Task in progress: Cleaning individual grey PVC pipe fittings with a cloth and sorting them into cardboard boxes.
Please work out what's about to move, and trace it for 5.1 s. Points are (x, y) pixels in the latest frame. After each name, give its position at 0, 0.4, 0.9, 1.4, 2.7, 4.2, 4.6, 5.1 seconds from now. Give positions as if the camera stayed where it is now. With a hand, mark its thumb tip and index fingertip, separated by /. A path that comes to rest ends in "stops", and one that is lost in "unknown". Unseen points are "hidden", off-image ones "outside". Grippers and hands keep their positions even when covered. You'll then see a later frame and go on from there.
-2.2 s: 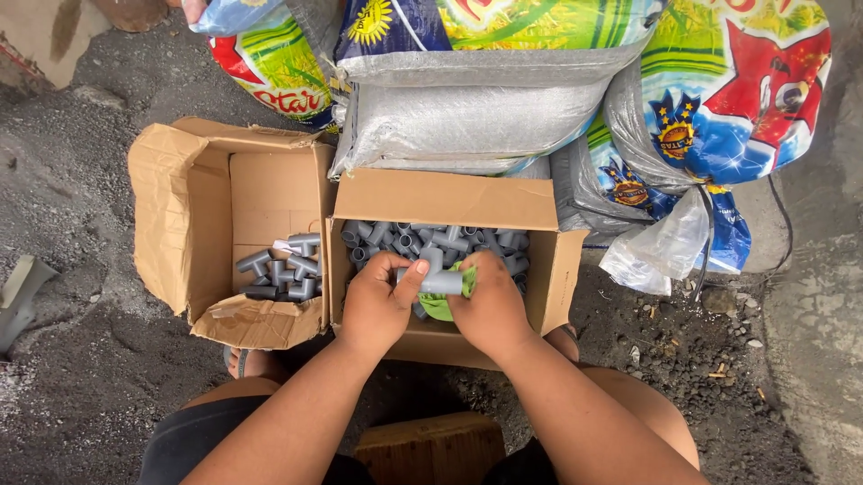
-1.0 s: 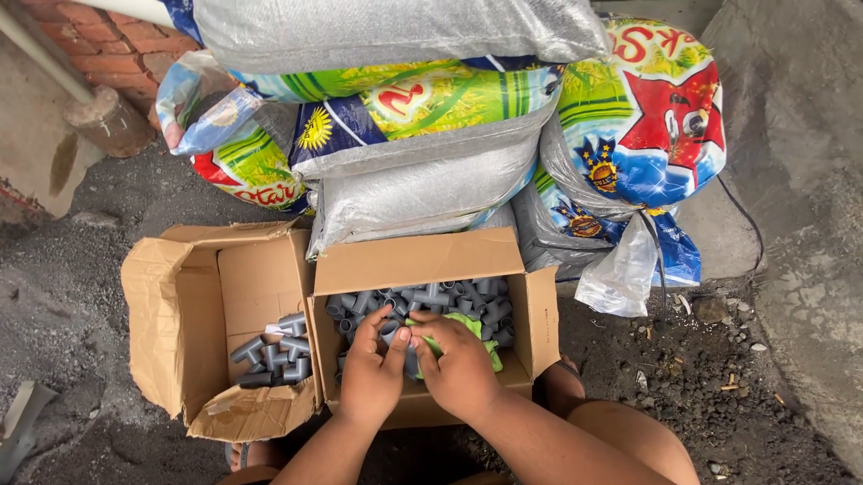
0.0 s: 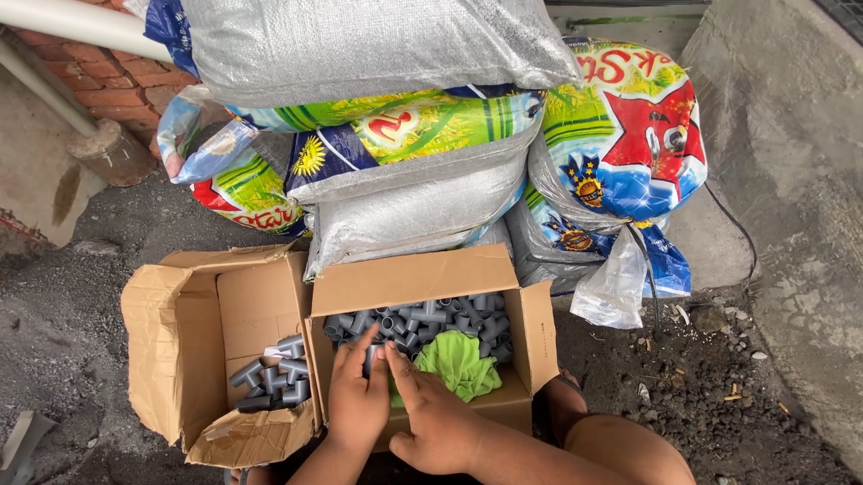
green cloth: (456, 365) (456, 365) (456, 365) (456, 365) (418, 383) (471, 334) (469, 333) (480, 340)
grey PVC tee fitting: (374, 358) (380, 363) (387, 379) (391, 381) (278, 392) (286, 398) stops
left hand: (379, 352)/(374, 324) (380, 352)/(379, 334) (387, 361)/(385, 351) (387, 364)/(389, 351) (277, 380)/(266, 393) (412, 373)/(404, 356) (406, 370)/(398, 368) (390, 348)/(382, 320)
right hand: (393, 438)/(392, 345) (392, 445)/(386, 348) (401, 442)/(391, 348) (401, 442)/(390, 341) (435, 368)/(415, 357) (467, 353)/(461, 349) (460, 348)/(455, 339) (421, 350)/(426, 332)

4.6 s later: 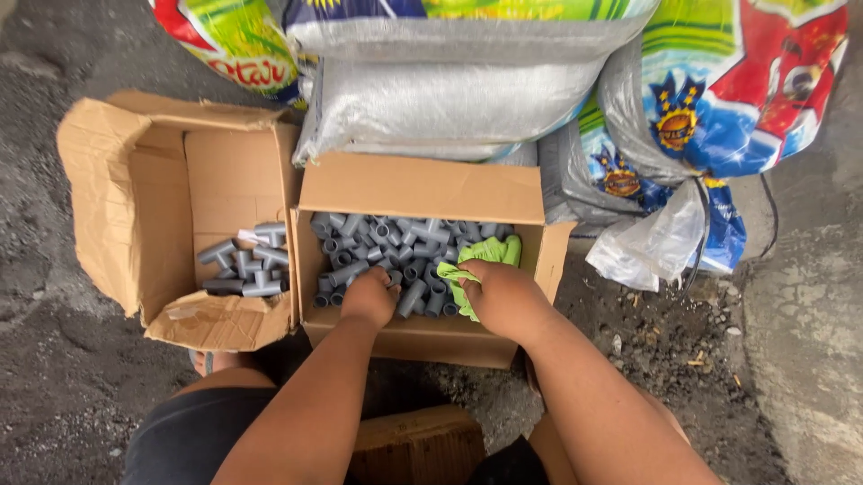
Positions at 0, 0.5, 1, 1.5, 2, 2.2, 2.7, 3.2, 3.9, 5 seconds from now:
green cloth: (480, 265) (503, 283) (496, 290) (494, 285) (494, 287) (493, 288) (489, 291) (490, 292) (498, 291) (488, 293)
grey PVC tee fitting: (391, 279) (408, 275) (396, 280) (381, 268) (373, 277) (369, 277) (375, 282) (378, 285) (380, 283) (387, 292)
left hand: (396, 285)/(387, 280) (396, 271)/(388, 235) (409, 292)/(388, 283) (380, 247)/(362, 254) (365, 243)/(366, 247) (362, 251)/(378, 250) (364, 253)/(377, 248) (366, 261)/(375, 253) (360, 255)/(376, 254) (377, 258)/(388, 285)
right hand: (467, 280)/(461, 268) (432, 281)/(437, 259) (419, 303)/(417, 255) (393, 299)/(395, 242) (372, 311)/(385, 246) (370, 319)/(374, 252) (364, 334)/(373, 264) (376, 327)/(389, 260) (385, 314)/(400, 248) (388, 309)/(389, 265)

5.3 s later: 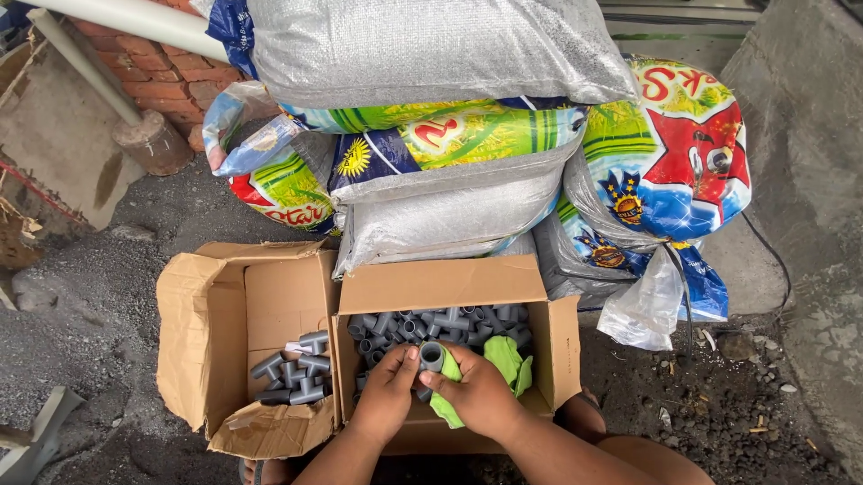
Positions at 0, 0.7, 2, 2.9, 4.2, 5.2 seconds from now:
grey PVC tee fitting: (430, 360) (407, 359) (410, 378) (412, 370) (399, 360) (410, 362)
left hand: (414, 350)/(426, 368) (412, 351)/(429, 361) (397, 353)/(412, 374) (402, 351)/(419, 344) (388, 338)/(401, 337) (399, 345)/(425, 359)
right hand: (424, 373)/(420, 352) (419, 391)/(421, 342) (422, 378)/(418, 352) (434, 363)/(431, 344) (405, 412)/(405, 360) (413, 382)/(407, 346)

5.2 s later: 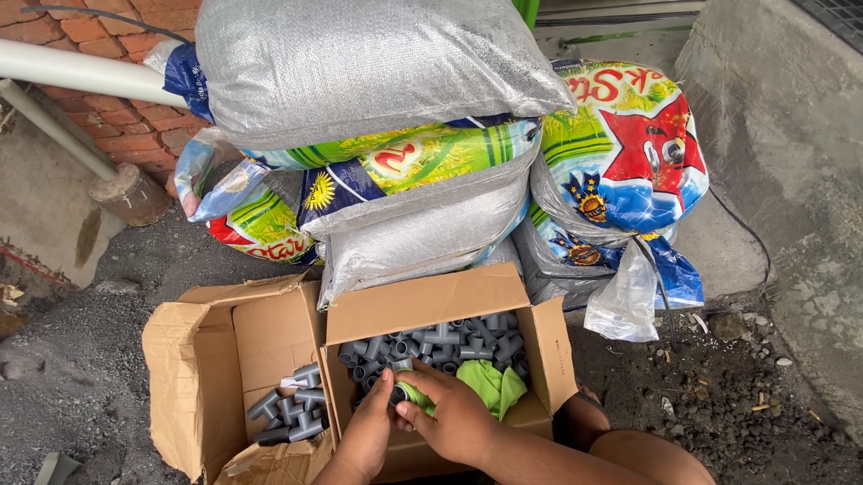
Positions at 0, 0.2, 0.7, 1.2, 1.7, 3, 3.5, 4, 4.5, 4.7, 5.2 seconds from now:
green cloth: (488, 388) (487, 387) (487, 389) (477, 394) (489, 385) (458, 405) (486, 389) (447, 407) (444, 407) (437, 411) (431, 410)
grey PVC tee fitting: (399, 385) (400, 380) (415, 369) (406, 371) (408, 371) (411, 371) (410, 371) (411, 370) (414, 370) (407, 377) (394, 381)
left hand: (387, 369)/(415, 380) (394, 374)/(416, 376) (404, 375)/(415, 373) (400, 372)/(408, 387) (409, 383)/(424, 384) (417, 385)/(424, 379) (413, 386)/(421, 381) (412, 383)/(423, 377) (414, 382)/(428, 388) (407, 388)/(421, 383) (393, 386)/(410, 400)
right hand: (403, 406)/(394, 370) (409, 389)/(396, 374) (416, 387)/(409, 362) (436, 376)/(433, 344) (426, 397)/(408, 368) (433, 374)/(431, 368) (420, 391)/(414, 388) (433, 378)/(429, 368) (423, 393)/(420, 387) (426, 388)/(421, 384) (407, 401)/(404, 389)

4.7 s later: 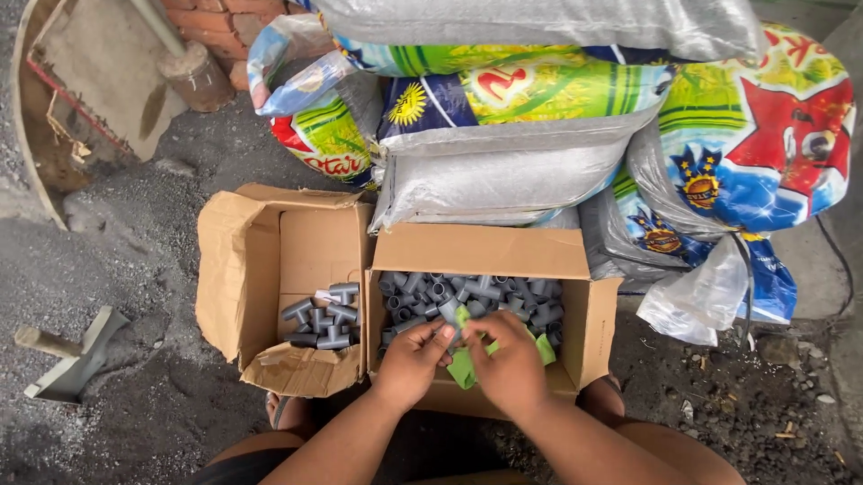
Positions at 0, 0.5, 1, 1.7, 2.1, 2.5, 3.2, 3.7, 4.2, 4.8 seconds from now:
green cloth: (476, 358) (472, 357) (470, 351) (484, 347) (479, 348) (483, 337) (464, 347) (470, 353) (471, 360) (470, 340)
grey PVC tee fitting: (452, 319) (439, 320) (453, 304) (465, 311) (461, 309) (456, 310) (437, 316) (440, 320) (453, 322) (430, 300)
left hand: (450, 329)/(463, 328) (436, 325)/(449, 342) (450, 320)/(458, 318) (453, 319)/(465, 329) (434, 310)/(459, 329) (440, 320)/(455, 319) (420, 300)/(432, 323) (427, 299)/(433, 326) (448, 332)/(443, 302) (429, 318)/(401, 280)
right hand: (469, 334)/(465, 329) (449, 342)/(449, 330) (480, 313)/(481, 298) (494, 310)/(492, 302) (484, 318)/(479, 313) (498, 308)/(495, 308) (470, 320)/(458, 312) (471, 324)/(466, 317) (472, 324)/(461, 320) (479, 305)/(471, 297)

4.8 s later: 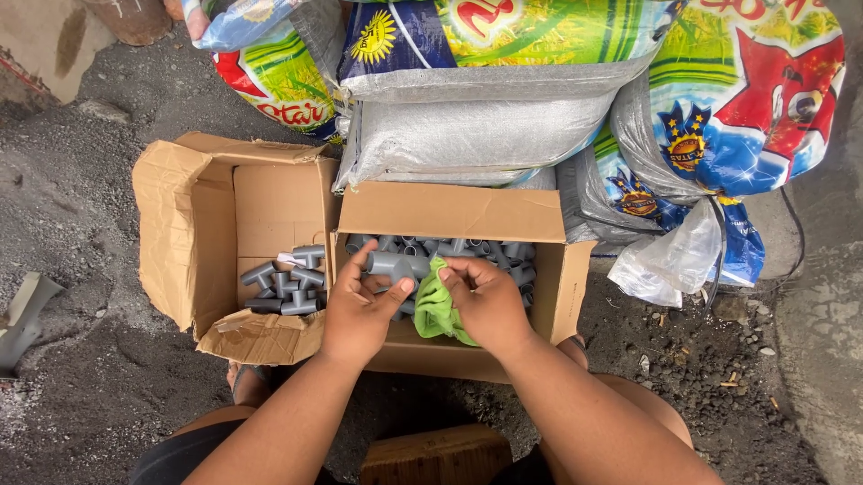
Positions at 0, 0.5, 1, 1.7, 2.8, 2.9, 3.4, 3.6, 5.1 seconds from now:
green cloth: (438, 307) (448, 310) (450, 312) (495, 307) (482, 309) (484, 310) (481, 312) (456, 313) (462, 314)
grey PVC tee fitting: (396, 265) (413, 283) (418, 292) (417, 314) (401, 306) (397, 300) (406, 295) (407, 287) (387, 275)
left hand: (396, 284)/(365, 244) (427, 316)/(406, 255) (436, 324)/(422, 260) (424, 326)/(430, 275) (407, 320)/(401, 300) (406, 316)/(398, 296) (405, 309)/(416, 285) (393, 297)/(415, 265) (392, 275)/(389, 267)
right hand: (448, 271)/(440, 262) (434, 284)/(428, 274) (443, 279)/(438, 273) (428, 293)/(423, 290) (420, 296)/(421, 298) (409, 317)/(409, 319) (416, 315)/(414, 311) (435, 286)/(436, 283) (419, 302)/(415, 303)

